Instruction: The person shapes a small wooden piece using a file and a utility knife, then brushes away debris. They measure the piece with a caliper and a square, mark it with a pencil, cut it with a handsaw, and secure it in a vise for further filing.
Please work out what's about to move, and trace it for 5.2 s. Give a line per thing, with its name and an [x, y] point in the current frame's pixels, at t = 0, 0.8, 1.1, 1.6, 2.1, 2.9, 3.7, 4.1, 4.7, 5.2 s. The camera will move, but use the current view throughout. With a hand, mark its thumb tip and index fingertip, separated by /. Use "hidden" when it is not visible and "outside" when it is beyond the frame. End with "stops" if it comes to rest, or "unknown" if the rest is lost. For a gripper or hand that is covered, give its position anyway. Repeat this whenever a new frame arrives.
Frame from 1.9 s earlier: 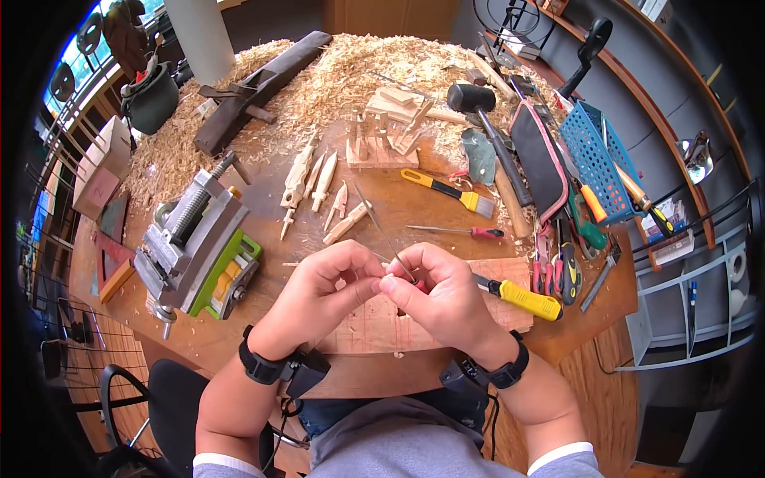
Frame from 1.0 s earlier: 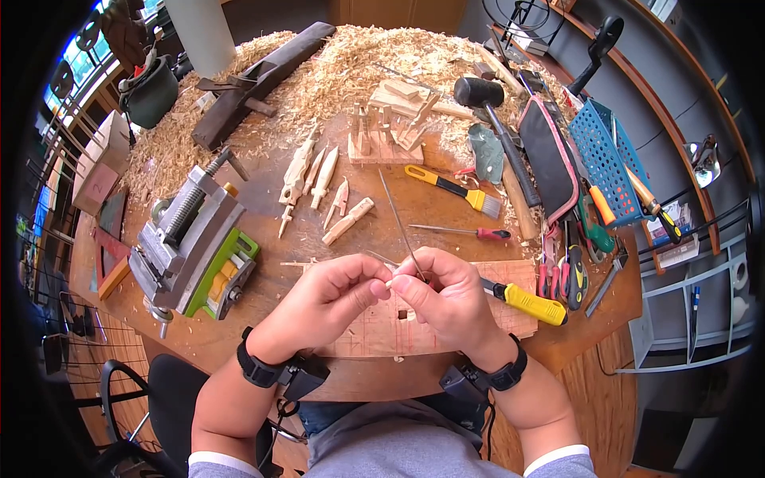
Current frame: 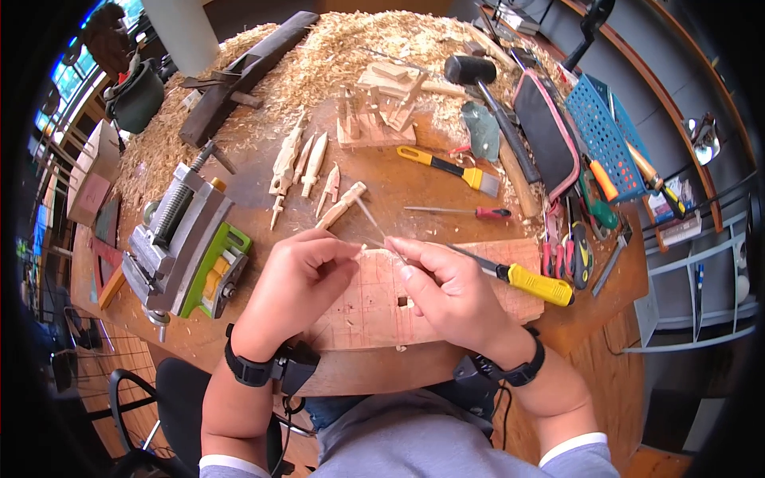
small wooden piece: [363, 247] [362, 252] [362, 253] [360, 253] [359, 252] [359, 252] [353, 238] [369, 258] [374, 265] [370, 265]
red-handled needle file: [396, 251] [403, 286] [394, 279] [393, 275] [393, 276] [396, 281] [417, 295] [406, 283] [394, 286] [410, 296]
left hand: [352, 268]/[353, 255] [352, 268]/[354, 258] [354, 267]/[358, 258] [354, 267]/[357, 259] [354, 265]/[354, 258] [353, 268]/[352, 259] [346, 252]/[347, 243] [362, 266]/[363, 256] [373, 278]/[371, 267] [362, 281]/[360, 267]
right hand: [406, 267]/[391, 236] [417, 295]/[397, 277] [412, 292]/[392, 276] [409, 288]/[391, 276] [407, 287]/[389, 273] [411, 287]/[392, 278] [440, 311]/[428, 294] [392, 290]/[397, 270] [387, 264]/[382, 263] [412, 266]/[413, 262]

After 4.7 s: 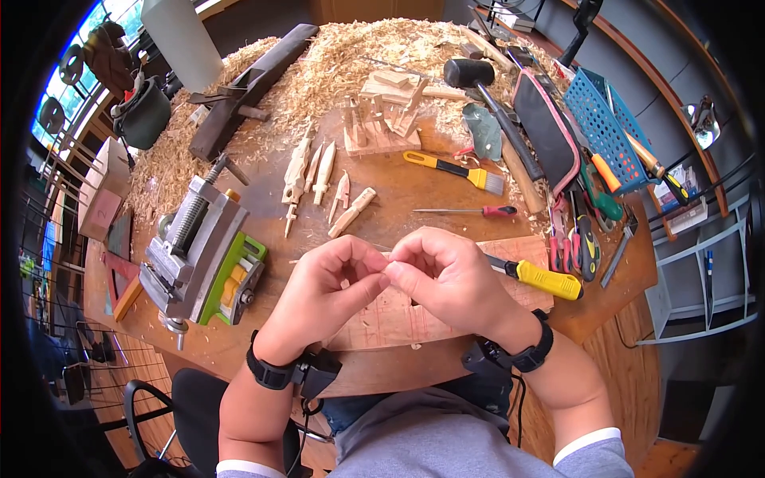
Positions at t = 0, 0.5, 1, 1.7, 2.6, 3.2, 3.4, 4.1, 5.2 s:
small wooden piece: [386, 265] [382, 265] [369, 261] [373, 256] [375, 256] [372, 244] [383, 253] [391, 268] [386, 259]
red-handled needle file: [406, 284] [422, 293] [427, 284] [412, 282] [419, 281] [419, 292] [417, 288] [416, 286] [425, 292]
left hand: [386, 277]/[383, 267] [375, 282]/[373, 268] [361, 276]/[360, 265] [366, 269]/[366, 262] [364, 268]/[367, 262] [364, 255]/[367, 247] [374, 264]/[378, 255] [384, 273]/[391, 267] [382, 275]/[384, 260]
right hand: [399, 264]/[394, 263] [423, 264]/[423, 261] [449, 306]/[430, 278] [430, 292]/[408, 275] [432, 289]/[412, 277] [443, 306]/[429, 294] [420, 294]/[414, 274] [402, 266]/[399, 264] [446, 309]/[433, 291]

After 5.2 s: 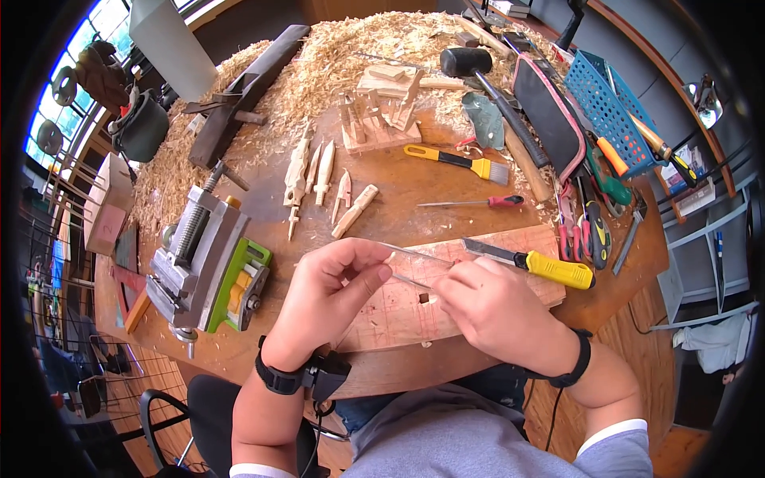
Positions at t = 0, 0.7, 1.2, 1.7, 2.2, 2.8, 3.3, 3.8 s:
small wooden piece: [390, 257] [354, 230] [356, 234] [375, 246] [373, 250] [377, 256] stops
red-handled needle file: [432, 289] [419, 277] [425, 289] [423, 285] [424, 271] [422, 280] [418, 280] [416, 275]
left hand: [387, 274]/[388, 258] [354, 246]/[355, 240] [352, 242]/[363, 237] [370, 255]/[380, 250] [367, 264]/[365, 253] [369, 266]/[367, 262] stops
right hand: [454, 306]/[440, 288] [441, 293]/[423, 279] [443, 279]/[419, 284] [433, 282]/[418, 283] [434, 281]/[420, 263] [430, 287]/[410, 269] [426, 286]/[406, 271] [422, 281]/[404, 270]

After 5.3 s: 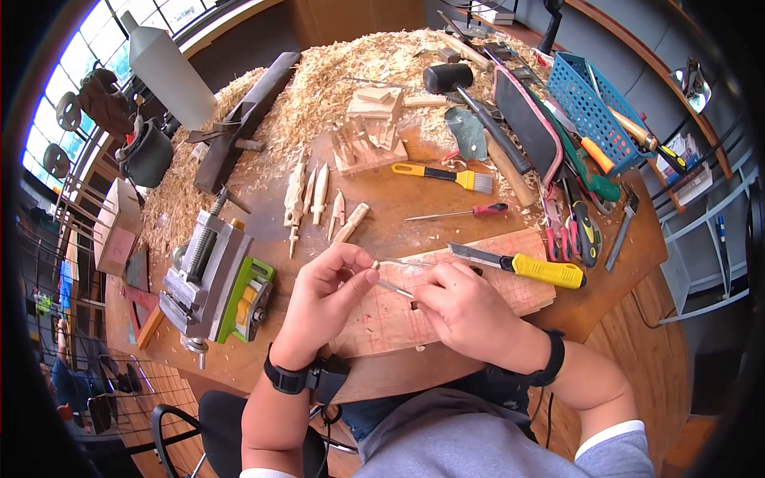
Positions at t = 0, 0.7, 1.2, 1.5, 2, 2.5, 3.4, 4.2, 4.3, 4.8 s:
small wooden piece: [375, 265] [385, 272] [389, 277] [375, 268] stops
red-handled needle file: [416, 298] [422, 307] [420, 308] [420, 305] [412, 291] [408, 287] [411, 288] [410, 291] [402, 284] [402, 286]
left hand: [373, 274]/[370, 267] [380, 284]/[381, 274] [385, 287]/[382, 278] [369, 285]/[366, 273] [365, 280]/[360, 276] stops
right hand: [428, 305]/[418, 295] [404, 255]/[400, 253] [399, 270]/[398, 273] [440, 322]/[432, 303] [428, 313]/[415, 291] [420, 302]/[403, 282] [430, 296]/[409, 293] [427, 299]/[406, 296] [418, 290]/[398, 287] [415, 293]/[396, 288]

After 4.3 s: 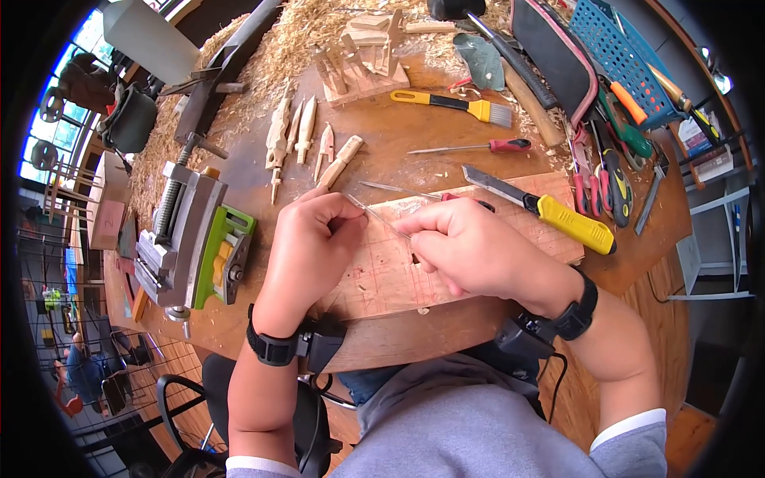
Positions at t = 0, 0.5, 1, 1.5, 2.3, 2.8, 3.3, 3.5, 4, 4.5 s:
red-handled needle file: [400, 232] [401, 235] [434, 225] [416, 231] [421, 240] [431, 227] [414, 236] stops
left hand: [359, 222]/[353, 219] [357, 223]/[353, 220] [351, 214]/[348, 214] [366, 227]/[364, 212] [374, 238]/[369, 222] [354, 228]/[350, 218] [355, 227]/[354, 218] [356, 227]/[355, 221] [356, 224]/[356, 220] [360, 230]/[361, 219]
right hand: [421, 240]/[396, 236] [416, 244]/[394, 238] [450, 237]/[437, 224] [389, 234]/[390, 212] [418, 221]/[411, 209] [459, 265]/[440, 231] [434, 256]/[415, 231] [434, 255]/[412, 235] [430, 248]/[411, 233] [426, 243]/[408, 229]

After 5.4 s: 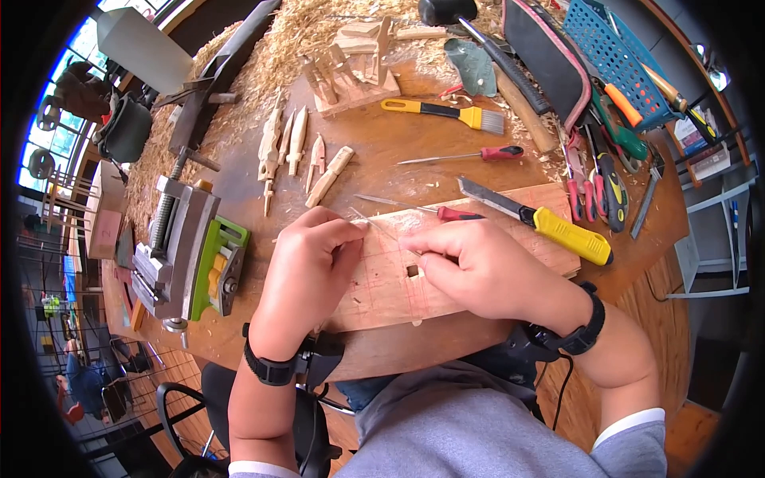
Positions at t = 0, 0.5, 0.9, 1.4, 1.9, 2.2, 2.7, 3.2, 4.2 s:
small wooden piece: [361, 223] [361, 223] [361, 223] [362, 222] [361, 223] [360, 222] [356, 212] [364, 231] [373, 237]
red-handled needle file: [409, 246] [417, 252] [406, 245] [406, 247] [406, 248] [401, 243] [429, 233] [412, 249] [437, 234]
left hand: [358, 240]/[360, 232] [355, 242]/[361, 232] [355, 241]/[362, 232] [355, 241]/[361, 231] [355, 239]/[360, 231] [355, 241]/[360, 233] [348, 234]/[351, 213] [360, 246]/[360, 234] [368, 264]/[366, 249]
right hand: [421, 260]/[402, 249] [431, 263]/[410, 248] [426, 258]/[404, 246] [423, 256]/[401, 250] [422, 257]/[398, 254] [416, 251]/[388, 245] [449, 248]/[430, 230] [390, 267]/[389, 242] [463, 263]/[448, 243]

